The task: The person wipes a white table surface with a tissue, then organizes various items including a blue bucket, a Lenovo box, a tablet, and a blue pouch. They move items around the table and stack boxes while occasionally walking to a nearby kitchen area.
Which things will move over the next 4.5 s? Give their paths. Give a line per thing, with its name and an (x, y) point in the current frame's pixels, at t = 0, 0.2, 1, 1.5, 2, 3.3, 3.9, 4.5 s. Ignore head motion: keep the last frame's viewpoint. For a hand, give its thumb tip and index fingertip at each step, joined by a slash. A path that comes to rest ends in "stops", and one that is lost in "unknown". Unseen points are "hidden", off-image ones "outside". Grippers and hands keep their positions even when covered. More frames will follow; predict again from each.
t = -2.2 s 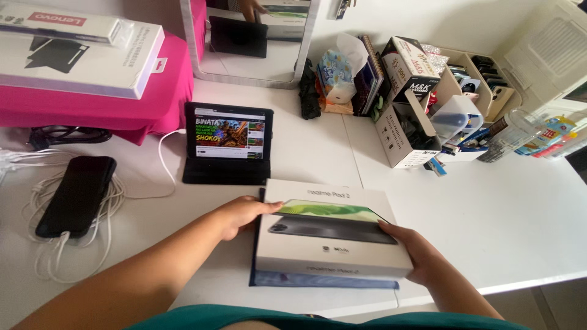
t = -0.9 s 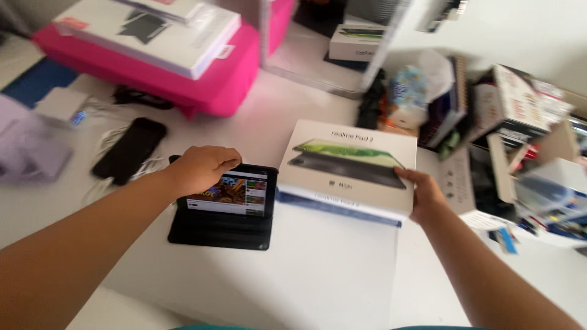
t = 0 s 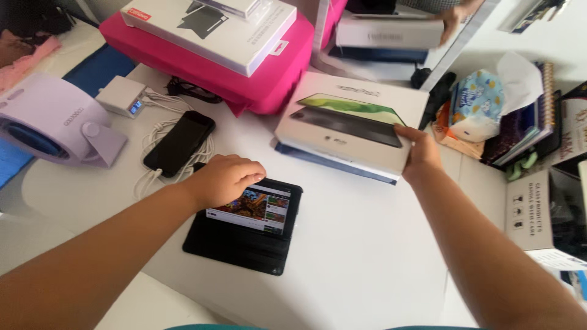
white realme Pad 2 box with blue pouch: (350, 128) (370, 119) (363, 108) (352, 109) (354, 104) (354, 129) stops
tablet in black stand case: (246, 218) (249, 221) (247, 223) (246, 225) (252, 224) (263, 227) stops
stack of white Lenovo boxes: (211, 23) (211, 23) (211, 23) (211, 23) (211, 23) (222, 26) (319, 81) (403, 103)
left hand: (258, 178)/(261, 178) (261, 180)/(263, 180) (258, 178)/(260, 180) (258, 179)/(260, 181) (262, 181)/(264, 182) (181, 29)/(176, 41) (256, 89)/(249, 91) (335, 95)/(333, 100)
right hand: (397, 126)/(395, 124) (414, 126)/(410, 124) (410, 114)/(406, 121) (374, 117)/(396, 98) (318, 132)/(320, 97) (279, 55)/(289, 64) (390, 136)/(397, 133) (464, 160)/(457, 150)

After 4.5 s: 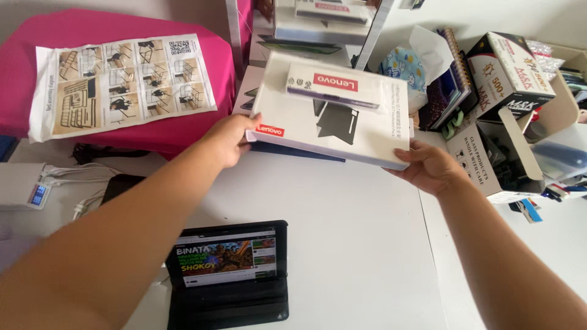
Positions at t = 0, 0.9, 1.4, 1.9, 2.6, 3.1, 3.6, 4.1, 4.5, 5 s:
stack of white Lenovo boxes: (330, 108) (301, 103) (300, 103) (300, 105) (332, 153) stops
printed assembly instruction sheet: (124, 84) (124, 84) (124, 84) (124, 84) (107, 67) (177, 103) (236, 198) (266, 234) (286, 246) (327, 245)
left hand: (261, 116)/(262, 120) (235, 113)/(235, 117) (238, 115)/(240, 117) (126, 108)/(102, 109) outside outside/(32, 118) (54, 177)/(80, 168) (62, 172)/(92, 195) (27, 182)/(105, 183) (316, 277)/(320, 245)
right hand: (399, 148)/(389, 137) (364, 133)/(361, 126) (360, 131)/(357, 126) (356, 132)/(358, 138) (287, 108)/(312, 65) (208, 103)/(198, 102) (306, 189)/(273, 174) (207, 191)/(210, 194) (219, 255)/(236, 248) outside/(452, 306)

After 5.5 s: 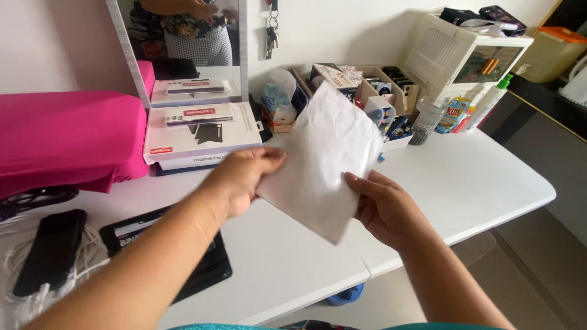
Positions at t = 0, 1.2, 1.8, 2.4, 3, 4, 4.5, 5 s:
printed assembly instruction sheet: (321, 163) (351, 210) (339, 238) (325, 223) (330, 185) (406, 129) (394, 75) (335, 86)
left hand: (283, 160)/(289, 159) (313, 181)/(328, 175) (332, 194)/(332, 200) (312, 172)/(301, 192) (300, 163)/(295, 170) (416, 152)/(411, 154) (407, 125)/(407, 134) (364, 164)/(366, 171)
right hand: (359, 175)/(348, 174) (396, 194)/(387, 193) (334, 202)/(336, 208) (370, 196)/(366, 201) (357, 189)/(349, 192) (435, 105)/(426, 116) (405, 79)/(401, 80) (341, 90)/(343, 93)

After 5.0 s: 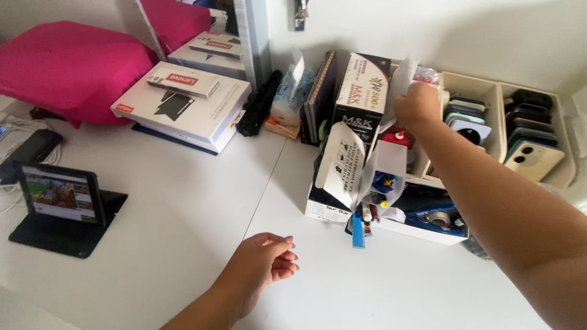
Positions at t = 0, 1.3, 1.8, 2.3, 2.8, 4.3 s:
tablet in black stand case: (62, 207) (62, 207) (62, 207) (62, 207) (76, 200) (154, 157)
black phone with white cables: (29, 151) (29, 151) (29, 151) (29, 151) (29, 151) (47, 162)
left hand: (291, 239)/(291, 251) (274, 244)/(276, 254) (248, 248)/(251, 256) (85, 235)/(81, 236) (98, 250)/(48, 224) (84, 176)/(53, 157)
right hand: (400, 98)/(406, 102) (383, 112)/(386, 111) (409, 108)/(413, 93) (392, 220)/(390, 218) (96, 285)/(117, 262) (101, 302)/(127, 288)

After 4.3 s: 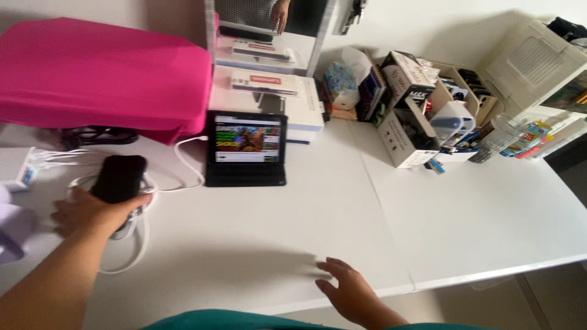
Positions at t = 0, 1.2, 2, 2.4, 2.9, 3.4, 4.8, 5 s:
lavender desk fan: (13, 229) outside (113, 172) (336, 127) (355, 113) (374, 116) stops
left hand: (150, 198)/(76, 187) outside (116, 181)/(148, 122) (342, 129)/(357, 97) (362, 113)/(375, 90) (377, 139)/(379, 120) outside outside
right hand: (319, 284)/(319, 269) (200, 288)/(212, 271) (282, 298)/(288, 283) (379, 292)/(379, 284) (424, 280)/(419, 276) (413, 255)/(407, 255) outside outside

